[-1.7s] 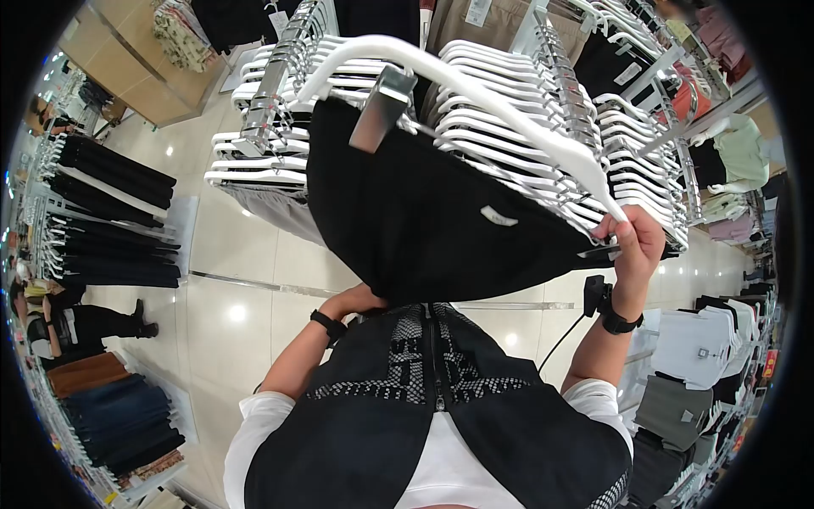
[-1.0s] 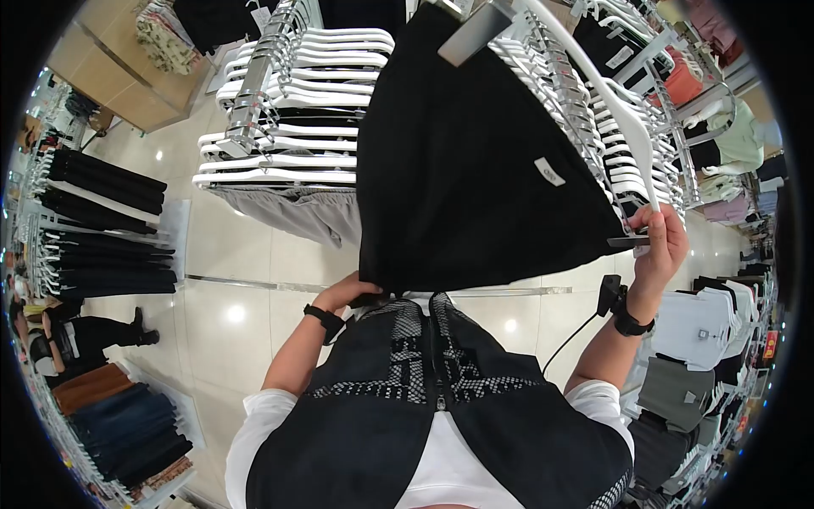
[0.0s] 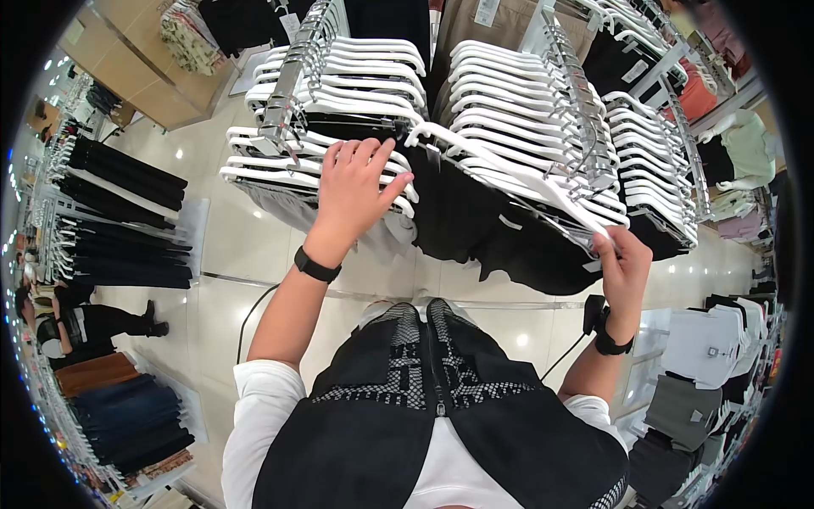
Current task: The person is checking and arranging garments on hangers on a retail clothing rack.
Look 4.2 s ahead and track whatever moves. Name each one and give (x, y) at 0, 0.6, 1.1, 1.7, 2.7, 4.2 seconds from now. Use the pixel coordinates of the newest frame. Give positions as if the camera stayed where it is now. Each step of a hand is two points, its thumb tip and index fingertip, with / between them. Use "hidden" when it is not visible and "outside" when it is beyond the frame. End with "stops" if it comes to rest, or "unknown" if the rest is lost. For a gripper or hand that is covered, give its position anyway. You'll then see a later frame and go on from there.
black shorts on white hanger: (502, 219) (452, 205) (380, 147) (333, 118) (343, 123) hidden
left hand: (405, 176)/(389, 150) (401, 192)/(387, 159) (397, 206)/(383, 166) (346, 220)/(352, 194) (226, 207)/(227, 209) (570, 200)/(574, 179)
right hand: (598, 234)/(603, 237) (486, 183)/(501, 182) (402, 144)/(419, 144) (368, 130)/(380, 125) (376, 182)/(388, 156) (632, 300)/(646, 286)

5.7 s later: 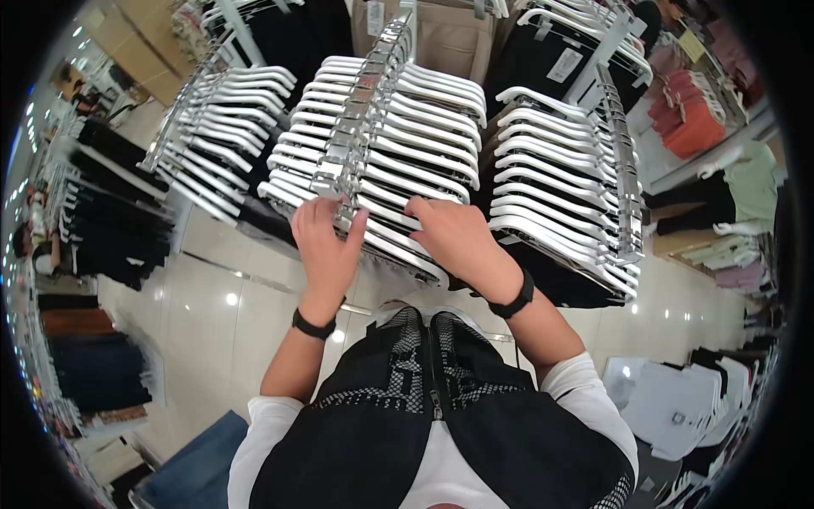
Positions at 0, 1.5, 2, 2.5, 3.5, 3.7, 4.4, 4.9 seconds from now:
gray pants on white hanger: (379, 252) (373, 257) (372, 256) (373, 258) (406, 304) (393, 300) (324, 344) (355, 325)
left hand: (363, 216)/(338, 202) (344, 216)/(342, 203) (340, 216)/(338, 211) (343, 243)/(338, 239) (374, 314)/(344, 297) (299, 328)/(265, 307) (313, 307)/(311, 287) (323, 317)/(328, 300)
right hand: (416, 235)/(416, 215) (412, 234)/(415, 214) (420, 273)/(418, 243) (427, 272)/(422, 253) (467, 301)/(456, 281) (465, 297)/(457, 281) (329, 373)/(316, 356) (360, 355)/(366, 347)

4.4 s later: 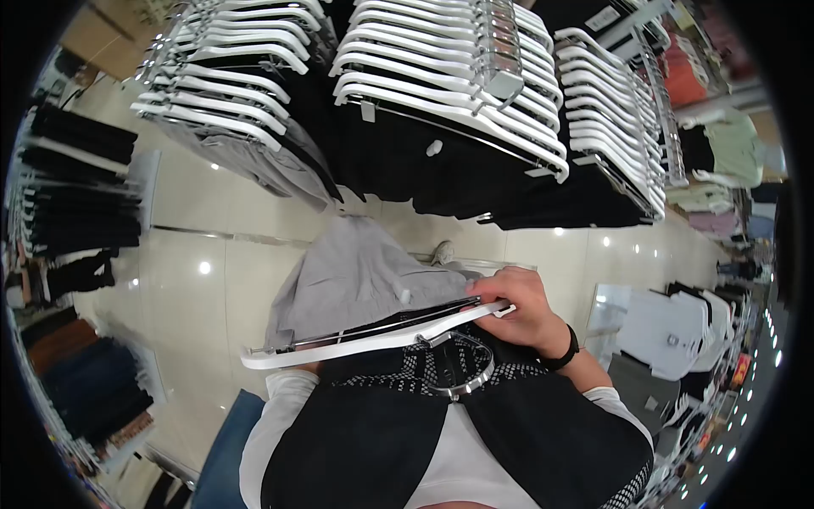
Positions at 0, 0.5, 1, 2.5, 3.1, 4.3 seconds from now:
gray pants on white hanger: (362, 290) (400, 261) (459, 232) (453, 166) (438, 164) (455, 164)
left hand: (346, 249)/(339, 227) (369, 257)/(369, 237) (393, 275)/(387, 263) (379, 229)/(379, 224) (380, 200)/(384, 199) (411, 211)/(419, 195)
right hand: (476, 309)/(472, 292) (512, 279)/(527, 266) (588, 253)/(610, 232) (544, 170)/(554, 158) (518, 177)/(524, 163) (569, 191)/(584, 156)

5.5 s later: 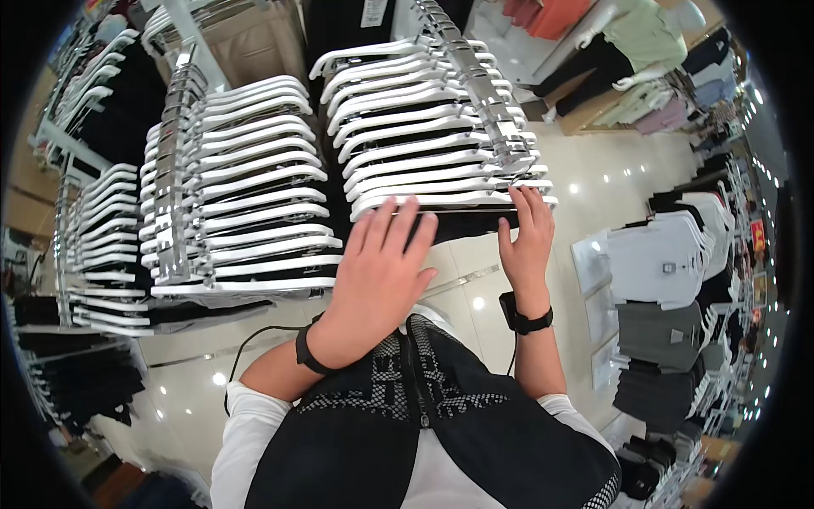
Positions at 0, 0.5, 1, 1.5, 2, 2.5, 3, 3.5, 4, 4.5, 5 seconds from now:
black shorts on white hanger: hidden hidden hidden hidden (475, 167) (474, 170) (549, 148) (598, 174) (639, 212) (549, 281) (413, 400)
left hand: (429, 269)/(432, 219) (429, 239)/(416, 189) (460, 210)/(427, 170) (449, 204)/(419, 176) (441, 208)/(424, 182) (461, 206)/(454, 170) (450, 207)/(456, 172) (450, 204)/(457, 167) (479, 250)/(489, 222) (491, 316)/(475, 274) (424, 423)/(416, 387)
right hand: (509, 220)/(515, 191) (511, 209)/(516, 183) (534, 189)/(531, 161) (535, 193)/(530, 171) (539, 160)/(532, 140) (524, 159)/(527, 150) (589, 151)/(595, 149) (655, 170)/(660, 170) (677, 214)/(685, 210) (653, 234)/(651, 220) (551, 271)/(543, 255)

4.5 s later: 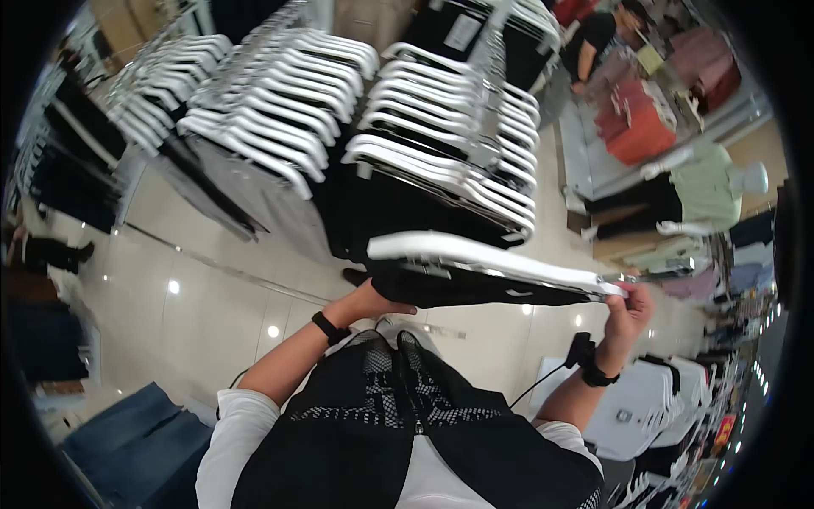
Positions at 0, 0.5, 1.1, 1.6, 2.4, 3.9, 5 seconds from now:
black shorts on white hanger: (471, 277) (285, 269) (249, 378) (286, 362) (363, 278) (307, 310) (250, 283)
left hand: (412, 316)/(420, 272) (283, 347)/(301, 315) (267, 345)/(266, 322) (302, 343)/(304, 328) (321, 339)/(317, 324) (284, 378)/(294, 360) (183, 318)/(213, 309)
right hand: (608, 294)/(612, 287) (460, 226)/(463, 221) (348, 414)/(359, 400) (373, 418)/(378, 400) (499, 252)/(510, 244) (381, 244)/(390, 234) (348, 257)/(361, 254)

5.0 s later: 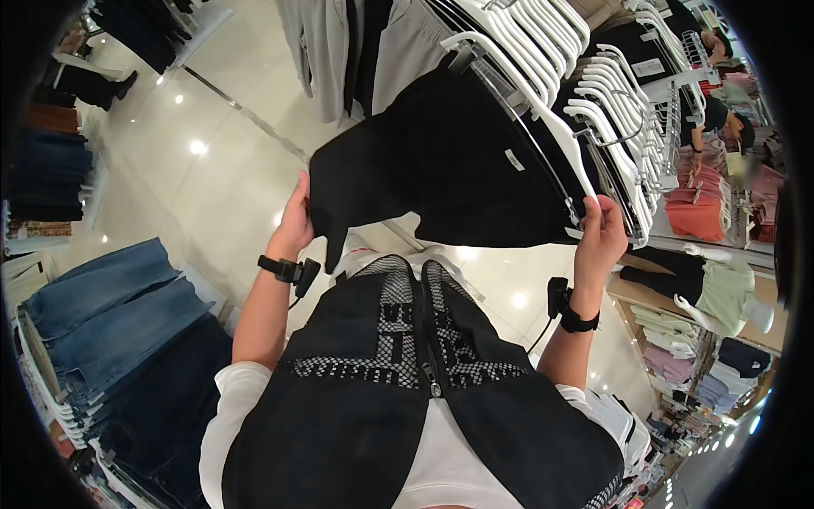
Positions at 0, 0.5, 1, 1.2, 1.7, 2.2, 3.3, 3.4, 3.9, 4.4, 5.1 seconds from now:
black shorts on white hanger: (452, 165) (470, 165) (552, 265) (594, 290) (629, 289) (619, 256) (584, 150) stops
black garment on white hanger: hidden hidden hidden hidden hidden hidden (640, 147) (640, 147) (640, 147) (664, 174) (672, 197)
left hand: (302, 170)/(342, 173) (345, 192)/(372, 192) (370, 277)/(360, 274) (385, 272)/(378, 272) (454, 245)/(451, 246) (414, 271)/(410, 274) (394, 266)/(389, 265) (400, 252)/(395, 252) (404, 231)/(401, 236) (440, 275)/(434, 277) (465, 277)/(462, 281)
right hand: (590, 197)/(592, 199) (596, 211)/(598, 212) (649, 304)/(654, 305) (660, 326)/(662, 326) (680, 304)/(682, 304) (671, 275)/(671, 275) (663, 206)/(663, 200) (670, 207)/(671, 199) (653, 200)/(655, 191) (666, 197)/(671, 196) (676, 205)/(679, 206)

